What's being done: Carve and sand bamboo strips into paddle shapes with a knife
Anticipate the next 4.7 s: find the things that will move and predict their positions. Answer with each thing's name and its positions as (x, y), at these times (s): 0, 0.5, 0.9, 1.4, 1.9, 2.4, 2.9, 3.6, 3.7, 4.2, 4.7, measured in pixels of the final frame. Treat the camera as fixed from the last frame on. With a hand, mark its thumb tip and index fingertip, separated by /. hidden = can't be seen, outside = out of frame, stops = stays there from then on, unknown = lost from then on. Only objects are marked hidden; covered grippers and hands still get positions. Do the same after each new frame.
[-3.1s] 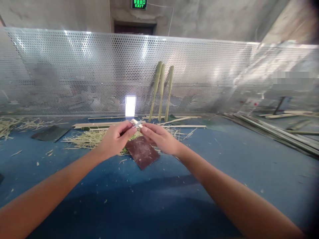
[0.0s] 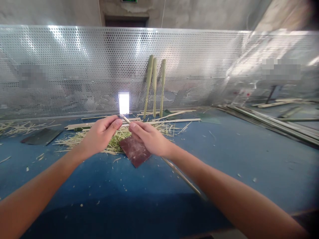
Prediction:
green bamboo paddle strip: (167, 162) (153, 166) (152, 177) (157, 163) (170, 167) (171, 168) (179, 191) (171, 182) (171, 181) (172, 181) (174, 190)
small red-handled carving knife: (120, 117) (115, 117) (105, 114) (85, 109) (115, 116) (118, 116) (113, 116) (106, 115) (105, 115) (112, 125) hidden
left hand: (122, 120)/(116, 131) (117, 119)/(113, 127) (96, 109)/(92, 116) (88, 93)/(86, 108) (116, 117)/(111, 132) (119, 119)/(116, 130) (83, 96)/(77, 108) (99, 108)/(96, 122) (105, 115)/(100, 128) (111, 126)/(109, 135) (91, 102)/(89, 115)
right hand: (128, 121)/(134, 134) (123, 120)/(126, 131) (122, 125)/(124, 135) (127, 120)/(133, 137) (130, 121)/(138, 136) (129, 122)/(138, 137) (131, 123)/(138, 138) (125, 132)/(130, 137) (124, 131)/(130, 138) (123, 132)/(129, 139) (120, 140)/(130, 147)

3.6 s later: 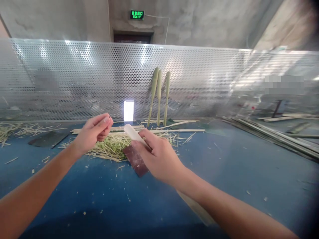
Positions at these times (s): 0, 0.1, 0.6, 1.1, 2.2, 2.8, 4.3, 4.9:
green bamboo paddle strip: (179, 194) (179, 193) (180, 193) (183, 202) (179, 192) (178, 188) (161, 187) (163, 188)
small red-handled carving knife: (117, 124) (116, 124) (121, 133) hidden hidden (121, 128) hidden (129, 131)
left hand: (111, 117)/(106, 130) (116, 124)/(109, 136) (120, 134)/(117, 143) (103, 111)/(100, 122) (87, 109)/(92, 120) (121, 126)/(120, 140) (88, 101)/(82, 114) (131, 133)/(127, 144)
right hand: (133, 141)/(138, 146) (133, 140)/(138, 146) (132, 141)/(136, 148) (129, 148)/(138, 156) (130, 144)/(138, 154) (132, 141)/(139, 154) (135, 132)/(137, 145) (137, 134)/(138, 152)

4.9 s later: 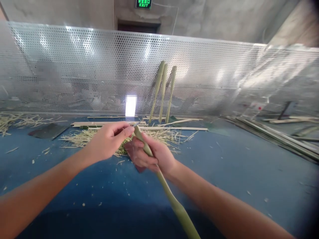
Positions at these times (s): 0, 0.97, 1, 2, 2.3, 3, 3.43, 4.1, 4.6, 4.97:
green bamboo paddle strip: (165, 186) (164, 188) (163, 187) (163, 184) (163, 185) (164, 186) (165, 185) (167, 186) (163, 188) (163, 197)
right hand: (140, 130)/(140, 148) (138, 131)/(139, 150) (138, 131)/(139, 150) (138, 133)/(137, 146) (138, 133)/(136, 146) (138, 134)/(138, 150) (138, 133)/(140, 151) (142, 134)/(147, 151) (141, 132)/(140, 155) (140, 144)/(139, 167)

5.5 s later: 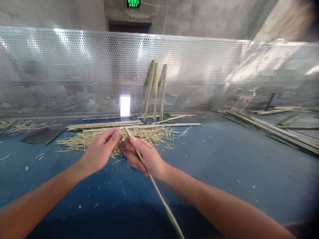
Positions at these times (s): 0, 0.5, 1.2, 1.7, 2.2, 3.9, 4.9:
green bamboo paddle strip: (154, 183) (153, 182) (152, 182) (153, 183) (158, 177) (138, 129) (91, 163)
small red-handled carving knife: hidden hidden hidden hidden hidden (71, 98) (105, 117)
left hand: (125, 129)/(118, 144) (123, 130)/(118, 145) (123, 129)/(115, 145) (124, 131)/(117, 146) (113, 122)/(105, 134) (75, 98)/(80, 106) (102, 118)/(108, 128)
right hand: (130, 134)/(133, 152) (129, 134)/(134, 151) (129, 134)/(133, 151) (129, 135)/(133, 152) (138, 126)/(142, 145) (124, 136)/(131, 154) (91, 143)/(98, 149)

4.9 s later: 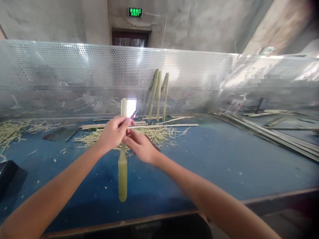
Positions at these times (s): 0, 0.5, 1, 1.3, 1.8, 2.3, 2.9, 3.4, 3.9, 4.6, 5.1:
green bamboo paddle strip: (123, 150) (124, 148) (120, 140) (126, 171) (124, 165) (124, 167) (125, 167) (127, 160) (126, 163) (124, 168) (127, 171)
small red-handled carving knife: (132, 118) (138, 118) (166, 117) (157, 134) (145, 143) (139, 147) (143, 148) (142, 150) (138, 153) (136, 153) (140, 148)
left hand: (130, 118)/(133, 126) (138, 121)/(140, 129) (137, 119)/(132, 101) (143, 144)/(139, 153) (131, 148)/(131, 158) (130, 148)/(131, 160) (132, 149)/(129, 164) (136, 152)/(130, 167) (137, 154)/(131, 169) (135, 153)/(128, 171) (135, 155)/(130, 174)
right hand: (122, 136)/(125, 142) (138, 120)/(131, 126) (166, 99)/(162, 108) (147, 123)/(149, 132) (143, 136)/(141, 145) (139, 145)/(138, 151) (140, 148)/(139, 149) (140, 150)/(138, 153) (136, 153)/(135, 156) (135, 149)/(135, 152) (140, 146)/(142, 152)

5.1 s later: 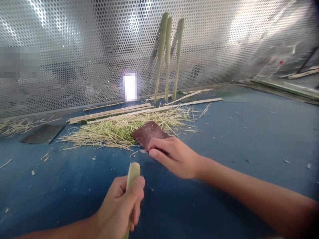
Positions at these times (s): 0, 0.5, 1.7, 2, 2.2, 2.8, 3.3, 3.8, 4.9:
green bamboo paddle strip: (130, 202) (130, 209) (126, 205) (129, 208) (128, 209) (130, 183) (129, 181) (130, 179) (130, 185)
small red-handled carving knife: (148, 151) (153, 166) (152, 158) (151, 149) (149, 150) (138, 173) (138, 174) (137, 172) (138, 177)
left hand: (141, 172)/(136, 201) (133, 169)/(136, 201) (147, 174)/(138, 202) (146, 173)/(137, 197) (146, 171)/(138, 194) (143, 173)/(143, 187) (144, 173)/(140, 190) (140, 171)/(134, 202) (142, 177)/(138, 202)
right hand: (148, 151)/(152, 158) (151, 169)/(151, 171) (150, 159)/(152, 163) (149, 150)/(151, 155) (148, 148)/(151, 155) (139, 177)/(150, 188) (139, 179)/(141, 188) (138, 176)/(145, 186) (138, 184)/(143, 194)

